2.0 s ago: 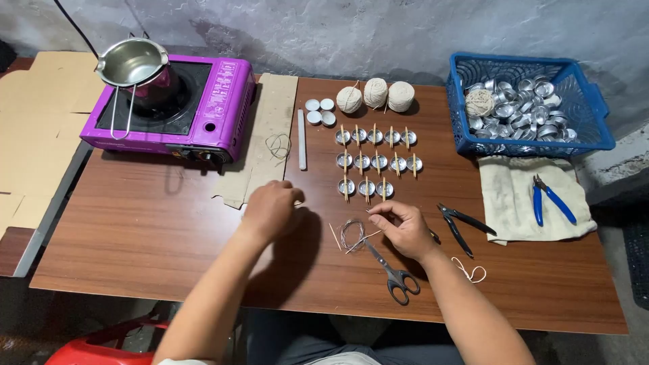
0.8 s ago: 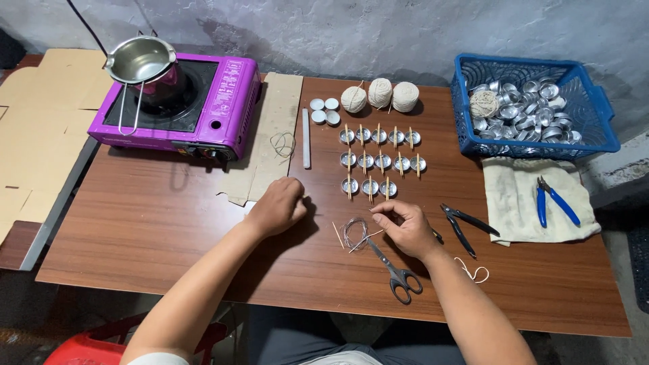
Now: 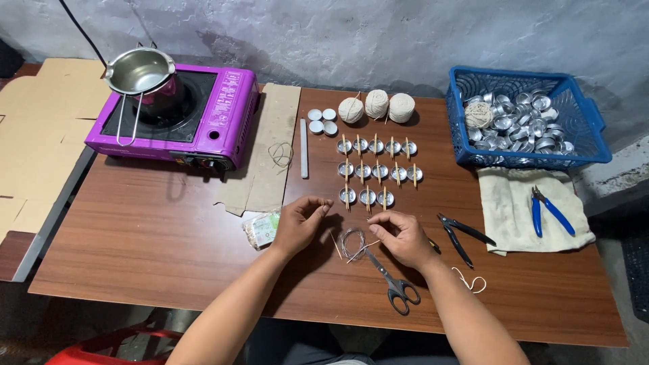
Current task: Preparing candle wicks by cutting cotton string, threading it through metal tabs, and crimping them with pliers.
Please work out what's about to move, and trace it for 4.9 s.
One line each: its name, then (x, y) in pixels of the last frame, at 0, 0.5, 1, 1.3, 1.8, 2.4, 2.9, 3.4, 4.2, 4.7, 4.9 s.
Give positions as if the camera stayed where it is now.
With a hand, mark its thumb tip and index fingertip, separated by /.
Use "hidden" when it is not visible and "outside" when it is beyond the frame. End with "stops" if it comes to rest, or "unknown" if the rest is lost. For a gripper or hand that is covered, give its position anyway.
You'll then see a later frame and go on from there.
wooden toothpick pair: (327, 206) (328, 208) (330, 214) (330, 209) (334, 213) (334, 214) (334, 214) (344, 222) (351, 229) stops
length of white cotton string: (458, 275) (459, 275) (460, 276) (443, 272) (473, 295) (435, 282) (428, 265) (460, 296) (456, 293) stops
left hand: (329, 207)/(331, 201) (329, 214)/(331, 207) (329, 219)/(331, 210) (330, 215)/(332, 207) (334, 219)/(337, 211) (334, 220)/(336, 213) (338, 222)/(341, 212) (342, 226)/(350, 219) (351, 236)/(354, 230) stops
right hand: (371, 228)/(368, 223) (373, 227)/(371, 223) (376, 226)/(375, 220) (410, 208)/(404, 203) (379, 239)/(383, 241) (411, 219)/(409, 210) (387, 213)/(378, 209) (366, 225)/(364, 221) (358, 224)/(353, 221) stops

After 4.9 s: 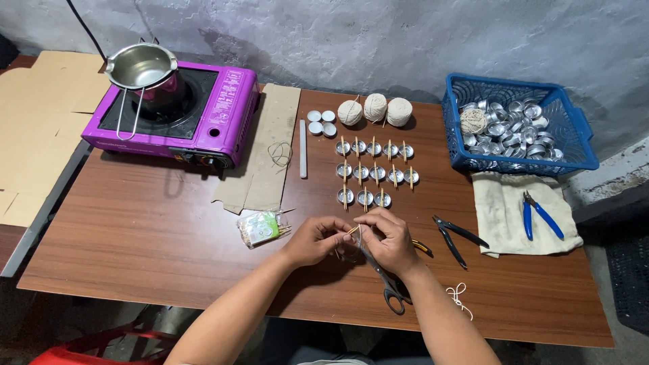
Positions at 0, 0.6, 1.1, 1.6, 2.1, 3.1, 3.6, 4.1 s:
right hand: (361, 224)/(355, 221) (353, 228)/(349, 223) (353, 228)/(349, 227) (352, 233)/(350, 237) (356, 227)/(350, 225) (358, 226)/(350, 225) stops

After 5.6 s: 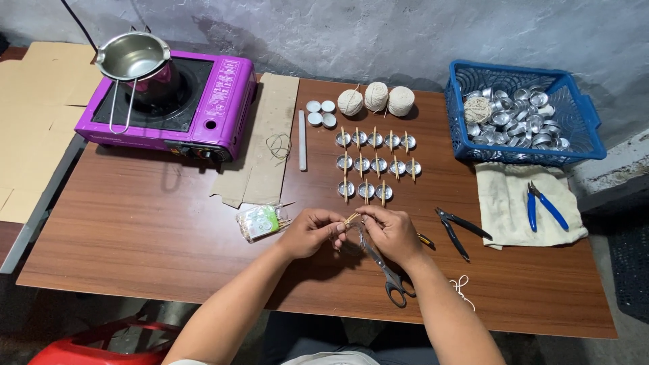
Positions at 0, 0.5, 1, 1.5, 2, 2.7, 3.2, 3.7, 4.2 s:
left hand: (343, 226)/(350, 224) (344, 226)/(351, 224) (344, 227)/(350, 225) (344, 226)/(351, 223) (349, 231)/(353, 231) (351, 232)/(351, 238) (356, 226)/(358, 232) (346, 221)/(351, 227) (348, 222)/(350, 226)
right hand: (366, 221)/(356, 215) (366, 219)/(357, 214) (367, 217)/(358, 214) (365, 219)/(357, 214) (360, 227)/(352, 213) (355, 224)/(354, 226) (359, 216)/(357, 219) (361, 221)/(372, 221) (352, 221)/(350, 217)

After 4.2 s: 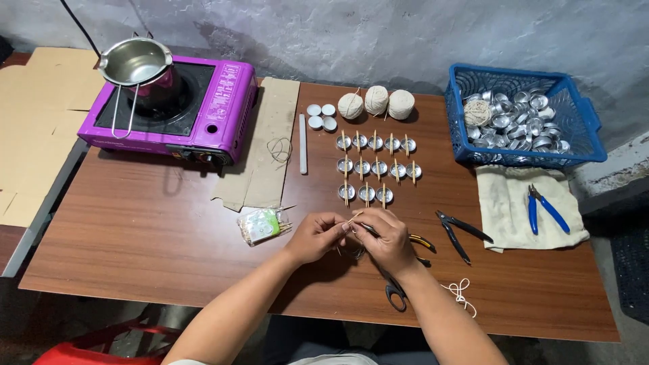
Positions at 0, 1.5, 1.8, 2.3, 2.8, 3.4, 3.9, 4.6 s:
wooden toothpick pair: (352, 220) (356, 225) (354, 229) (349, 217) (354, 227) stops
left hand: (349, 225)/(351, 230) (351, 229)/(351, 236) (351, 231)/(350, 238) (343, 221)/(344, 228) (346, 229)/(345, 237) stops
right hand: (353, 225)/(351, 220) (362, 221)/(355, 216) (359, 222)/(355, 223) (366, 242)/(360, 238) (366, 233)/(366, 221) (357, 236)/(356, 225) (353, 235)/(349, 226) (354, 239)/(352, 231)

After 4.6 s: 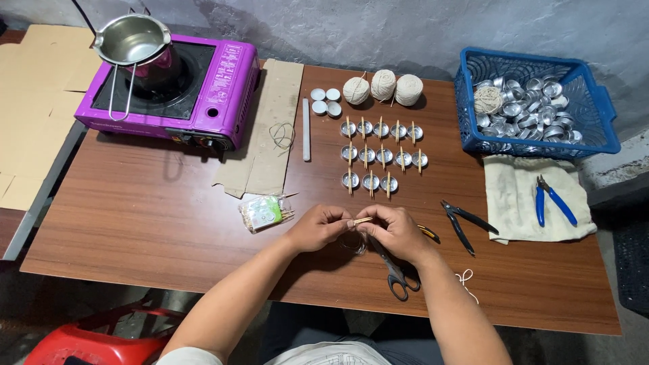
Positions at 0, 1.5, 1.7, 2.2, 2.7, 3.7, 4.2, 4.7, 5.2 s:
length of white cotton string: (460, 279) (459, 278) (459, 278) (438, 271) (449, 286) stops
black-handled wire cutters: (462, 220) (462, 220) (462, 220) (462, 220) (461, 219) (369, 268) (358, 264) stops
right hand: (357, 228)/(356, 220) (361, 224)/(358, 223) (359, 225)/(358, 227) (418, 199)/(411, 186) (462, 241)/(469, 221) (382, 276)/(351, 257) (373, 265)/(347, 249) (373, 262)/(346, 247) (372, 258)/(347, 246)

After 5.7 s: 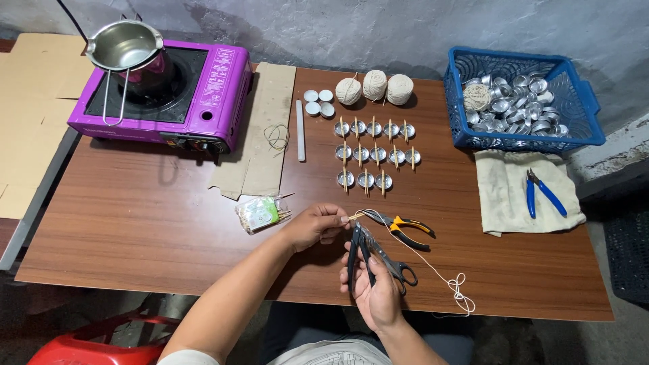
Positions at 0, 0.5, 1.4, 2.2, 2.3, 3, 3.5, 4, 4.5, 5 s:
wooden toothpick pair: (355, 217) (355, 217) (355, 219) (344, 205) (343, 202) stops
length of white cotton string: (446, 281) (447, 281) (447, 281) (406, 245) (444, 279) (438, 271) (426, 258) (423, 256) (441, 274) (447, 279)
black-handled wire cutters: (359, 254) (358, 253) (359, 251) (421, 266) (454, 235) (445, 221) (458, 225) stops
dark-handled scissors: (393, 267) (393, 267) (393, 267) (393, 267) (393, 267) (393, 267) (392, 264) (399, 265) (400, 270) (376, 258)
left hand: (347, 219)/(347, 228) (347, 220)/(347, 229) (348, 221)/(347, 230) (338, 211)/(336, 219) (336, 208)/(335, 216) (336, 203)/(338, 208) (337, 205)/(336, 212) stops
right hand: (371, 255)/(346, 243) (372, 256)/(346, 243) (368, 255)/(346, 248) (430, 280)/(410, 250) (448, 242)/(451, 216) (436, 233)/(449, 209) (397, 286)/(395, 263) (409, 283)/(413, 260) (405, 290)/(391, 270) (390, 274)/(361, 268)

